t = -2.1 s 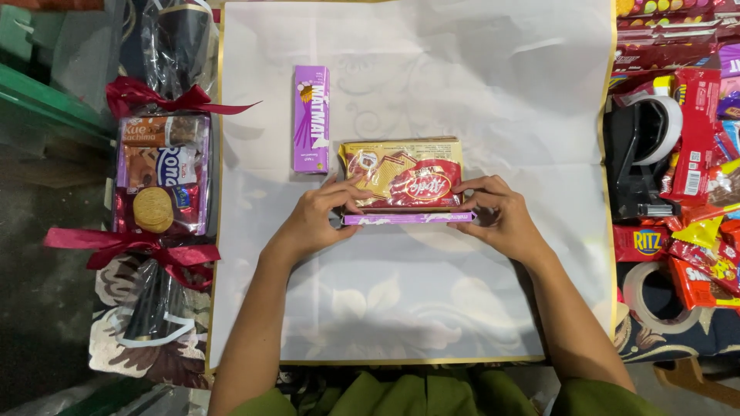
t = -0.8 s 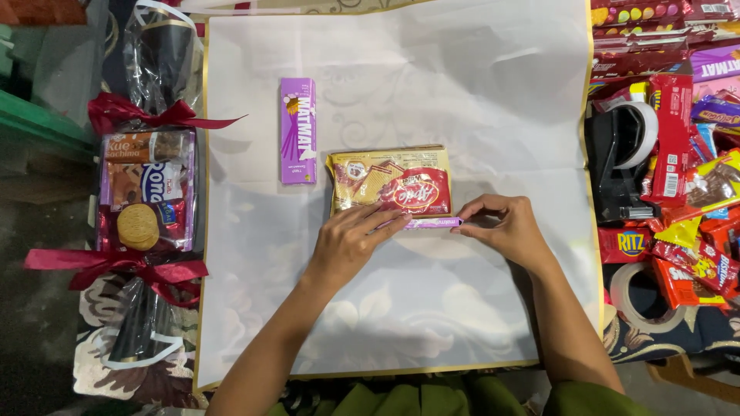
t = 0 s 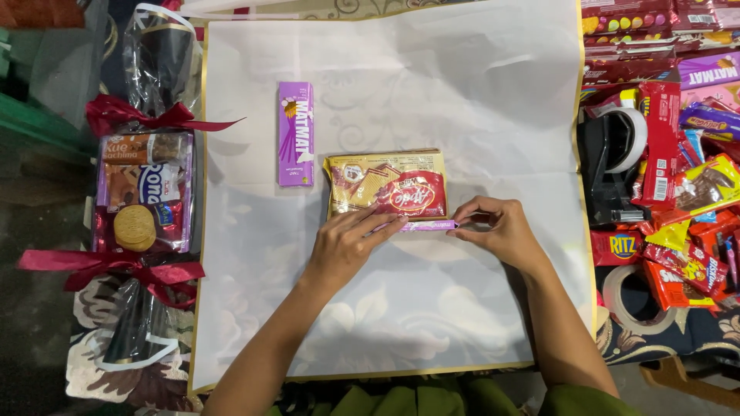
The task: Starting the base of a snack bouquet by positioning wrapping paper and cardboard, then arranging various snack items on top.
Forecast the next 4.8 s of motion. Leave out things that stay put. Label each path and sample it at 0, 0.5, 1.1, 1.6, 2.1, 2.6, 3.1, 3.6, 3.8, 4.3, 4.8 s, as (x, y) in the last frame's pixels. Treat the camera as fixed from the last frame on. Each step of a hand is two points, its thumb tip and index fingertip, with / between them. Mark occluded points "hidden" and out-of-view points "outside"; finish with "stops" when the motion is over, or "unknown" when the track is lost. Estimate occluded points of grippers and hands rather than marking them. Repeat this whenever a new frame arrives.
right hand: (451, 236)/(452, 222) (448, 233)/(451, 225) (451, 227)/(449, 226) (454, 230)/(450, 226) (449, 237)/(448, 225) (441, 227)/(445, 224) (442, 241)/(448, 212) (433, 233)/(429, 208) (432, 234)/(429, 207) (439, 238)/(434, 204) (640, 181)/(638, 188)

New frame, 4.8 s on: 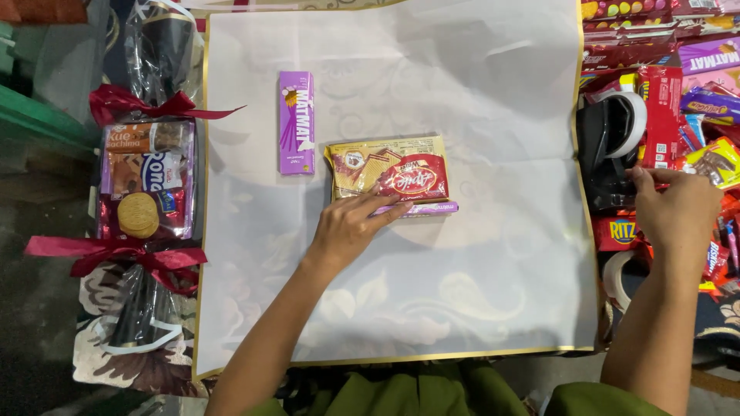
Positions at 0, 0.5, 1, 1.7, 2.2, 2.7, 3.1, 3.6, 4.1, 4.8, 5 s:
piece of clear tape: hidden hidden (632, 211) (634, 220) (407, 243) (403, 249) (404, 241) (401, 238) (400, 241) (405, 240) (407, 236)
left hand: (373, 205)/(409, 203) (373, 207)/(409, 204) (372, 209)/(407, 206) (371, 207)/(404, 206) (394, 216)/(407, 208) (393, 216)/(406, 208) (393, 216)/(406, 208) (400, 218)/(407, 207) stops
right hand: (640, 166)/(637, 173) (628, 167)/(631, 175) (631, 211)/(628, 222) (637, 223)/(645, 229) (409, 254)/(405, 245) (410, 245)/(430, 202) (408, 238)/(427, 207) (406, 236)/(430, 197) (407, 246)/(439, 206) (408, 241)/(405, 236) (406, 244)/(408, 238)

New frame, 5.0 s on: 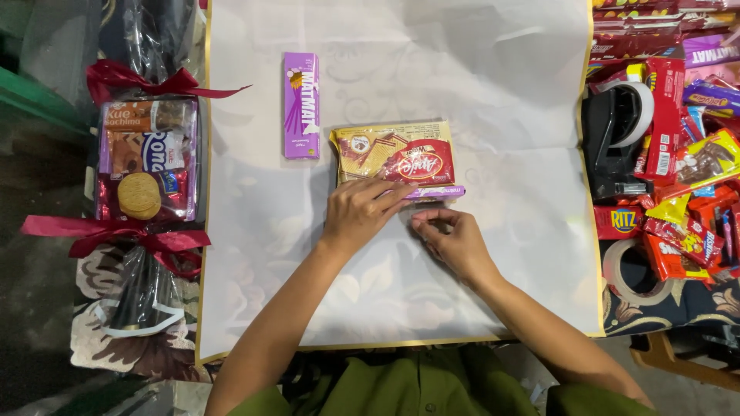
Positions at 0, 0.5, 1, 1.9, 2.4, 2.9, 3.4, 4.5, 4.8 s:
left hand: (407, 199)/(414, 190) (407, 199)/(416, 189) (409, 198)/(416, 188) (407, 199)/(414, 189) (403, 197)/(412, 191) (405, 194)/(412, 192) (396, 196)/(414, 189) (399, 198)/(416, 190) (387, 210)/(402, 183)
right hand: (412, 228)/(414, 223) (414, 218)/(413, 219) (414, 215)/(412, 213) (411, 205)/(421, 227) (410, 203)/(424, 232) (412, 212)/(426, 229) (430, 203)/(440, 229) (429, 207)/(430, 165) (430, 207)/(430, 164)

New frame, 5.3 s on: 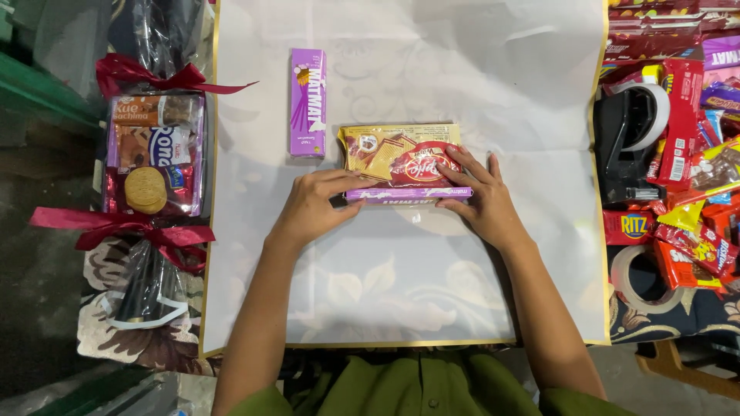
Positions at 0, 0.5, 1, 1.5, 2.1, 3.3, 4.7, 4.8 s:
piece of clear tape: hidden hidden hidden hidden hidden (640, 203) (388, 223) (386, 222)
left hand: (364, 204)/(372, 186) (379, 198)/(390, 190) (373, 193)/(391, 184) (373, 196)/(391, 187) (374, 196)/(390, 188) (371, 196)/(387, 189) (380, 200)/(389, 192) (381, 200)/(389, 192)
right hand: (436, 207)/(436, 165) (440, 220)/(441, 163) (604, 173)/(601, 162) (660, 165)/(649, 177) (650, 159)/(655, 165) (647, 205)/(643, 211) (397, 221)/(437, 181) (396, 219)/(436, 182)

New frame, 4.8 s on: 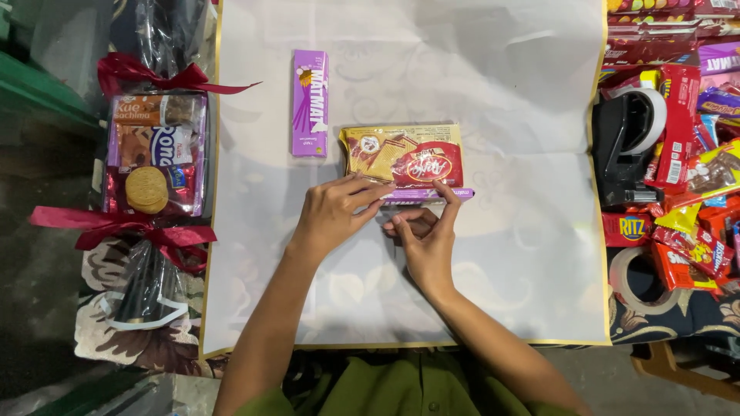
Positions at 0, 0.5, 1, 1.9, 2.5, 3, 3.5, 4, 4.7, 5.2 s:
left hand: (383, 199)/(392, 191) (388, 199)/(389, 190) (385, 199)/(387, 192) (386, 199)/(390, 193) (386, 201)/(388, 193) (385, 202)/(388, 193) (386, 202)/(389, 195) (387, 202)/(394, 190) (366, 208)/(372, 189) (361, 209)/(365, 189)
right hand: (398, 218)/(438, 182) (396, 213)/(439, 179) (398, 225)/(440, 183) (401, 219)/(431, 176) (396, 219)/(435, 177) (398, 216)/(432, 178) (401, 213)/(432, 190) (401, 223)/(402, 227) (461, 214)/(472, 154) (446, 208)/(438, 181)

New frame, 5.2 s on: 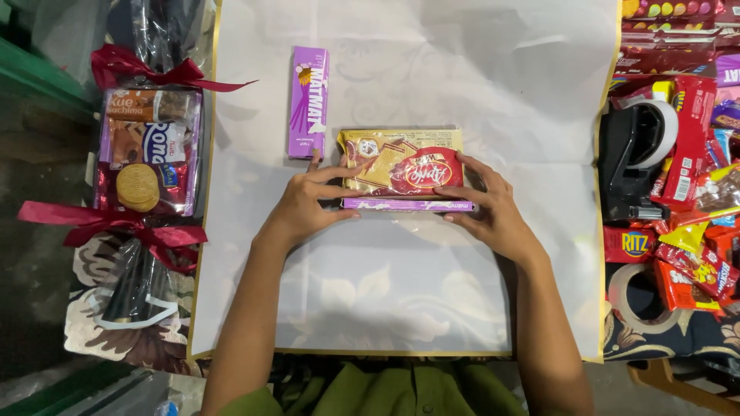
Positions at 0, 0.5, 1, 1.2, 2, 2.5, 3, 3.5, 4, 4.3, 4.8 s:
piece of clear tape: hidden hidden hidden hidden hidden (653, 225) (652, 227) (510, 185) (403, 184) (401, 185) (397, 194)
left hand: (356, 215)/(361, 195) (381, 222)/(382, 194) (385, 208)/(395, 211) (384, 210)/(395, 211) (382, 211)/(394, 208) (382, 212)/(394, 209) (382, 213)/(393, 209) (393, 218)/(394, 211) (402, 209)/(392, 208) stops
right hand: (442, 218)/(435, 190) (443, 220)/(436, 193) (442, 230)/(438, 190) (460, 231)/(461, 184) (651, 187)/(649, 199) (658, 228)/(655, 242) (660, 232)/(656, 247) (521, 175)/(513, 185) (417, 179)/(426, 191) (419, 179)/(428, 190) (418, 199)/(421, 206)

